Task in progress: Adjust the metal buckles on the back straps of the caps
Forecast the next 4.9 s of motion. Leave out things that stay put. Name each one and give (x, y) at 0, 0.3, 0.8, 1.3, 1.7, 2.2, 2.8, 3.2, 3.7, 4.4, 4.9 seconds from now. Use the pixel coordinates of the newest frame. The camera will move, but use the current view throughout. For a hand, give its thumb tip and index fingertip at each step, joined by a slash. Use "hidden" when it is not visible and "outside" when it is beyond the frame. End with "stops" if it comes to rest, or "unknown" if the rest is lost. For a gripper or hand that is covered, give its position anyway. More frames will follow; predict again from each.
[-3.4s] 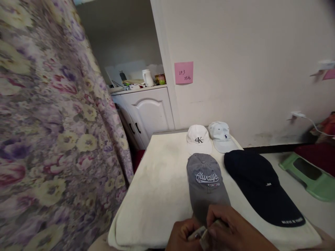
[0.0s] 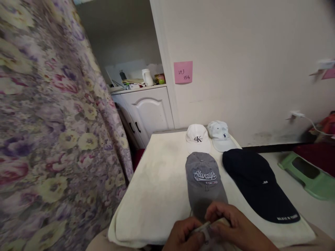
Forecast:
beige cap with metal buckle: (210, 239) (194, 237) (197, 243) (202, 241) (202, 234) (197, 236) (203, 232) (206, 235) (208, 237) (212, 241) (212, 246)
left hand: (207, 232)/(206, 241) (189, 219)/(187, 217) (193, 238)/(191, 225) (195, 247)/(195, 228) (198, 242)/(197, 226) (195, 245)/(195, 230) (199, 242)/(201, 225) (201, 240)/(203, 223) (206, 234)/(208, 224) (208, 233)/(204, 223) (210, 235)/(206, 224)
right hand: (211, 228)/(208, 223) (202, 218)/(195, 209) (202, 233)/(198, 224) (204, 232)/(201, 224) (205, 235)/(202, 227) (201, 230)/(202, 225) (211, 233)/(203, 225) (209, 231)/(207, 224) (211, 227)/(211, 223) (211, 220)/(209, 221) (213, 226)/(215, 225)

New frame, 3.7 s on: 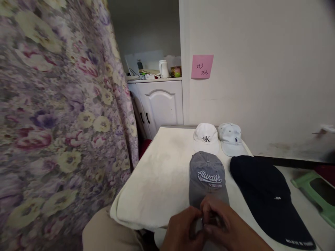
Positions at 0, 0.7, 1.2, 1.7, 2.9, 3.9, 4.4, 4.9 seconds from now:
beige cap with metal buckle: (205, 238) (210, 243) (209, 249) (207, 247) (205, 248) (205, 250) (207, 248) (206, 247)
left hand: (203, 234)/(206, 226) (205, 234)/(202, 223) (208, 237)/(205, 225) (203, 234)/(203, 223) (199, 229)/(205, 220) (201, 227)/(204, 223) (201, 227)/(205, 221) (202, 223)/(204, 216)
right hand: (210, 229)/(210, 225) (211, 223)/(209, 223) (212, 229)/(215, 229) (211, 229)/(212, 229) (212, 230)/(211, 232) (211, 229)/(207, 226) (211, 228)/(207, 224) (209, 225)/(206, 222)

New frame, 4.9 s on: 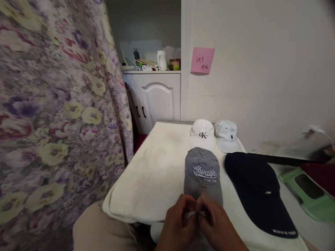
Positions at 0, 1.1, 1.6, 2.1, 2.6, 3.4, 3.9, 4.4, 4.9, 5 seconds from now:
beige cap with metal buckle: (199, 241) (194, 239) (190, 241) (193, 241) (200, 241) (199, 241) (208, 243) (211, 247) stops
left hand: (195, 218)/(198, 211) (189, 214)/(190, 210) (184, 216)/(187, 211) (186, 217)/(188, 211) (189, 217)/(192, 212) (193, 219)/(195, 215) (192, 231)/(197, 218) (193, 231)/(198, 223) (195, 235)/(200, 224) (194, 234)/(200, 224)
right hand: (202, 219)/(199, 216) (196, 217)/(196, 214) (189, 220)/(191, 215) (191, 218)/(192, 214) (196, 220)/(197, 216) (196, 217)/(200, 213) (197, 224)/(198, 215) (199, 227)/(202, 219) (202, 232)/(202, 221) (203, 232)/(202, 220)

